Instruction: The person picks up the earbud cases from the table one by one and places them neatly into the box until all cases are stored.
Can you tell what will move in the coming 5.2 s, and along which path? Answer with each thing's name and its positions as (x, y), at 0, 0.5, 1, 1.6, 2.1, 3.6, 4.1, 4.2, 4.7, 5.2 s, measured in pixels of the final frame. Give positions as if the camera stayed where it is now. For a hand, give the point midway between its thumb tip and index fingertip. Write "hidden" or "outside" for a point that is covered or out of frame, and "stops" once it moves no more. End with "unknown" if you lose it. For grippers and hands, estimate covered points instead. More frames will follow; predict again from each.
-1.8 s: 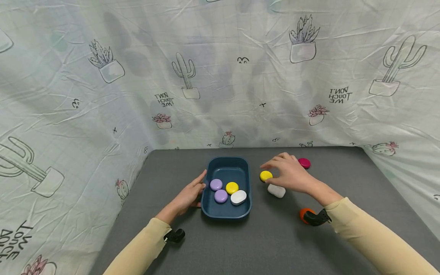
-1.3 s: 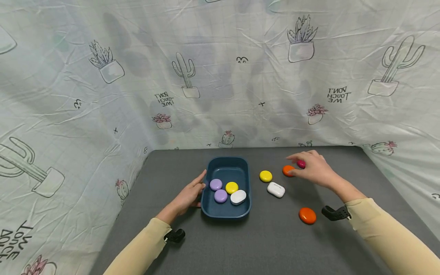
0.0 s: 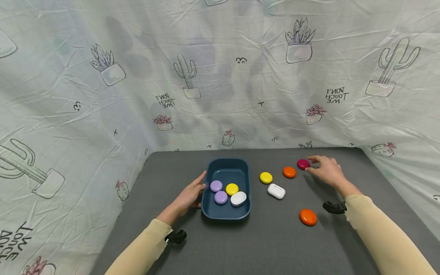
magenta round earbud case: (303, 164) (303, 164) (303, 164) (303, 163) (303, 164) (277, 160) (246, 168) (243, 170) (235, 178) (238, 184)
right hand: (307, 164) (307, 163) (305, 164) (304, 164) (304, 164) (275, 162) (244, 171) (240, 173) (232, 179) (236, 178)

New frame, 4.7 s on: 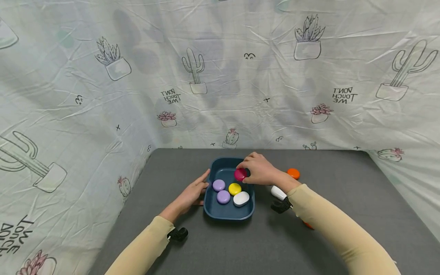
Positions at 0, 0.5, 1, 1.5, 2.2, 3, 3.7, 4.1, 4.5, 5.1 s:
orange round earbud case: (309, 225) (309, 225) (309, 225) (309, 225) (309, 225) (309, 225) (309, 225) (309, 225) (319, 218) (319, 218)
right hand: (238, 176) (242, 175) (254, 170) (272, 168) (291, 175) (314, 202) (315, 222) stops

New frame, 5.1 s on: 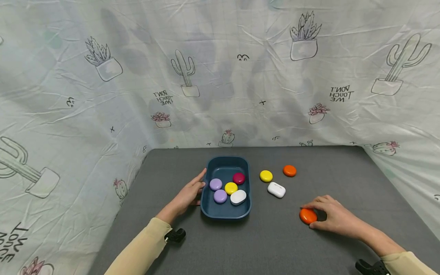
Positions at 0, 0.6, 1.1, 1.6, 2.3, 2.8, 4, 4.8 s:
orange round earbud case: (308, 215) (307, 216) (290, 195) (254, 176) (231, 172) (228, 174) stops
right hand: (304, 219) (304, 219) (288, 198) (251, 179) (228, 174) (227, 172) (268, 163) (286, 164)

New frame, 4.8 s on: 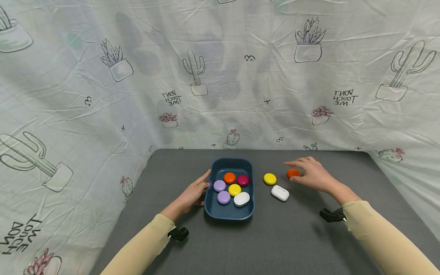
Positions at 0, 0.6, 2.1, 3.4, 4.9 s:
orange round earbud case: (294, 173) (294, 173) (294, 174) (293, 175) (241, 182)
right hand: (288, 172) (300, 173) (294, 175) (291, 176) (239, 185)

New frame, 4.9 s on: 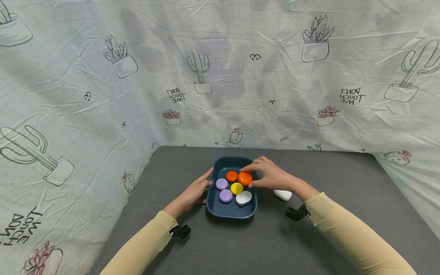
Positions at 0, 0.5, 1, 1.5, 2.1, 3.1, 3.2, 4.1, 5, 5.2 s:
orange round earbud case: (245, 178) (233, 188) (230, 201) (223, 203) stops
right hand: (243, 181) (231, 190) (227, 202) (231, 193) (242, 183) (277, 177) (279, 177) (282, 189) stops

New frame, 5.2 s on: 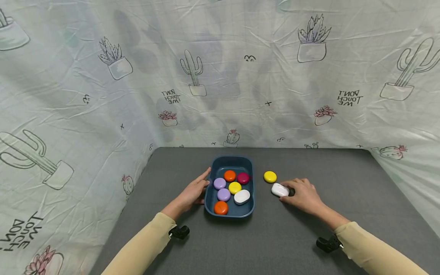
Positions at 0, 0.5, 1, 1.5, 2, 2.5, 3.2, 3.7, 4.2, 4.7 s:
white rectangular earbud case: (280, 190) (278, 180) (263, 174) (247, 178) (236, 189) (235, 199) (236, 211) stops
right hand: (280, 193) (278, 183) (263, 177) (246, 181) (236, 193) (234, 202) (235, 197) (240, 192) (256, 182) (268, 174)

